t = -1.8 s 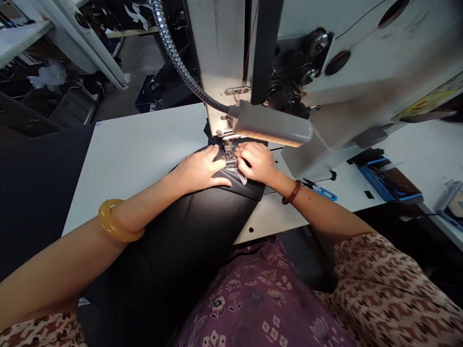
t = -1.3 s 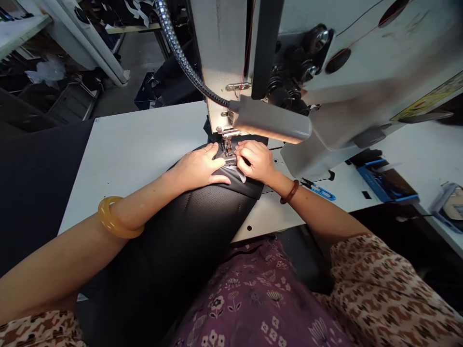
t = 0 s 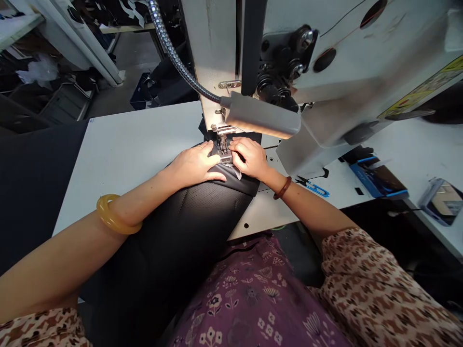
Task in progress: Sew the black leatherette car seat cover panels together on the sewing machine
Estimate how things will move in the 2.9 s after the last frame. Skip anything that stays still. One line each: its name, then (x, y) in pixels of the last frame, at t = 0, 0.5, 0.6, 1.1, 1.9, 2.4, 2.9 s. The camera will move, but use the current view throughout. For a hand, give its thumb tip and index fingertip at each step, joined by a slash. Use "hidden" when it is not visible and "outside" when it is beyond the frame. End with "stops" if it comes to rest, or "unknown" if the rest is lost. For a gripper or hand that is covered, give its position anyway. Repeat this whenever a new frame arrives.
black leatherette seat cover: (184, 231) (182, 229) (181, 232) (172, 215) (204, 177) (221, 175) (225, 176)
blue thread snips: (314, 187) (316, 189) (324, 183) (256, 153) hidden hidden hidden
left hand: (224, 177)/(219, 158) (224, 175)/(221, 155) (225, 177)/(224, 154) (183, 237)/(209, 216) (196, 180)/(207, 184) (199, 149)/(198, 155) (216, 163)/(215, 157)
right hand: (233, 152)/(228, 151) (300, 190)/(297, 181) (314, 189)/(309, 181) (262, 148)/(256, 148) (202, 196)/(222, 191) (230, 177)/(233, 173) (231, 169)/(235, 167)

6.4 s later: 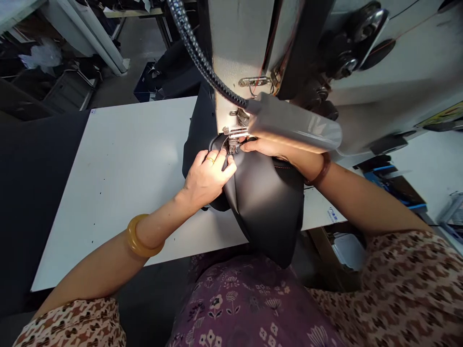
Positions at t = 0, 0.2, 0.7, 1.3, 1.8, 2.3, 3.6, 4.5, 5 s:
black leatherette seat cover: (246, 188) (247, 187) (247, 188) (247, 188) (244, 189) (243, 192) (224, 168) (233, 183) (241, 177)
blue thread snips: hidden hidden hidden hidden hidden (362, 205) (362, 205) (318, 191) (327, 196)
left hand: (220, 172)/(231, 160) (219, 172)/(232, 160) (220, 172)/(231, 161) (219, 172)/(232, 162) (218, 175)/(231, 162) (264, 165)/(254, 165) (249, 173)/(256, 166) (218, 196)/(228, 182) (253, 201)/(253, 191)
right hand: (240, 146)/(240, 144) (242, 145)/(240, 144) (241, 146)/(243, 145) (242, 142)/(242, 144) (245, 149)/(242, 145) (273, 198)/(262, 192) (262, 162)/(281, 157) (314, 186)/(311, 179) unknown

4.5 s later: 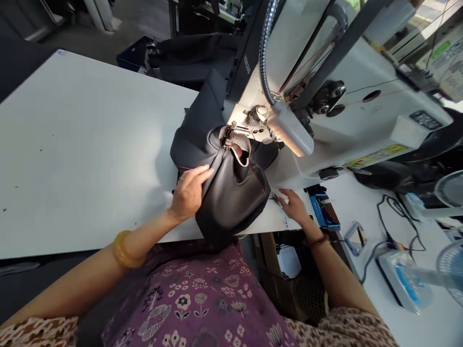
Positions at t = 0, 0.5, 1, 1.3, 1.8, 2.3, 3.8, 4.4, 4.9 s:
black leatherette seat cover: (219, 173) (223, 175) (214, 181) (208, 176) (214, 180) (222, 185) (225, 178) (222, 177) (227, 176)
left hand: (203, 182)/(215, 171) (229, 198)/(230, 189) (201, 208)/(199, 206) (173, 175)/(171, 182) (192, 164)/(219, 158) (197, 168)/(221, 166) (197, 162)/(214, 163) (203, 172)/(218, 171) (209, 168)/(223, 160)

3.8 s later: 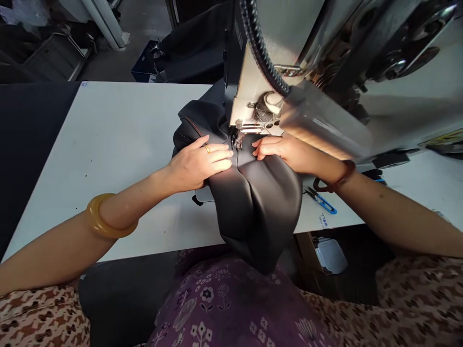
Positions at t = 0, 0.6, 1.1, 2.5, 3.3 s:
left hand: (209, 169)/(227, 167) (216, 180)/(233, 175) (222, 175)/(238, 162) (229, 189)/(242, 175) (220, 181)/(230, 173)
right hand: (262, 158)/(259, 165) (260, 161)/(251, 170) (275, 163)/(260, 153) (274, 164)/(258, 153) (274, 184)/(256, 181)

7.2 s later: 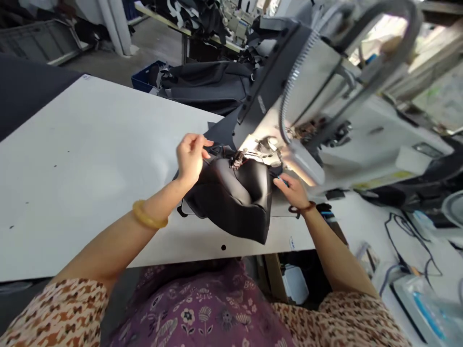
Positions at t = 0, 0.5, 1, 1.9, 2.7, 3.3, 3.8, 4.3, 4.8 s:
black leatherette seat cover: (230, 191) (243, 194) (240, 189) (240, 190) (239, 193) (238, 188) (237, 187) (227, 186) (236, 185)
blue thread snips: hidden (297, 239) (305, 234) stops
left hand: (204, 138)/(207, 144) (254, 276)/(270, 272) (225, 213)/(228, 208) (217, 197)/(231, 193) (215, 201)/(228, 196) (220, 185)/(227, 183) (220, 178)/(227, 176) (180, 183)/(196, 167) (208, 194)/(225, 180)

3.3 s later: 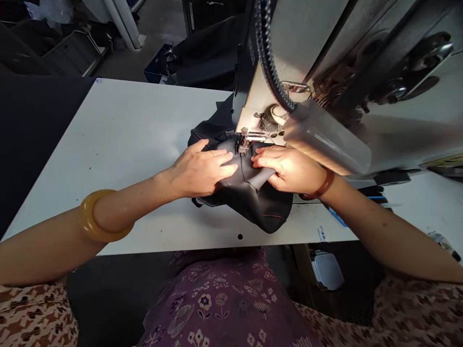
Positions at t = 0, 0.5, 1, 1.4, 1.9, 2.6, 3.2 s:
black leatherette seat cover: (242, 178) (243, 176) (233, 176) (239, 175) (242, 173) (243, 172) (248, 174)
left hand: (221, 176)/(232, 173) (222, 168)/(232, 164) (188, 174)/(201, 156) (210, 187)/(229, 169) (222, 183)/(232, 183) (230, 195)/(241, 187) (231, 187)/(236, 175)
right hand: (266, 172)/(253, 170) (266, 168)/(252, 167) (265, 193)/(246, 192) (256, 196)/(247, 194) (265, 184)/(257, 182) (250, 218)/(246, 206) (267, 228)/(272, 220)

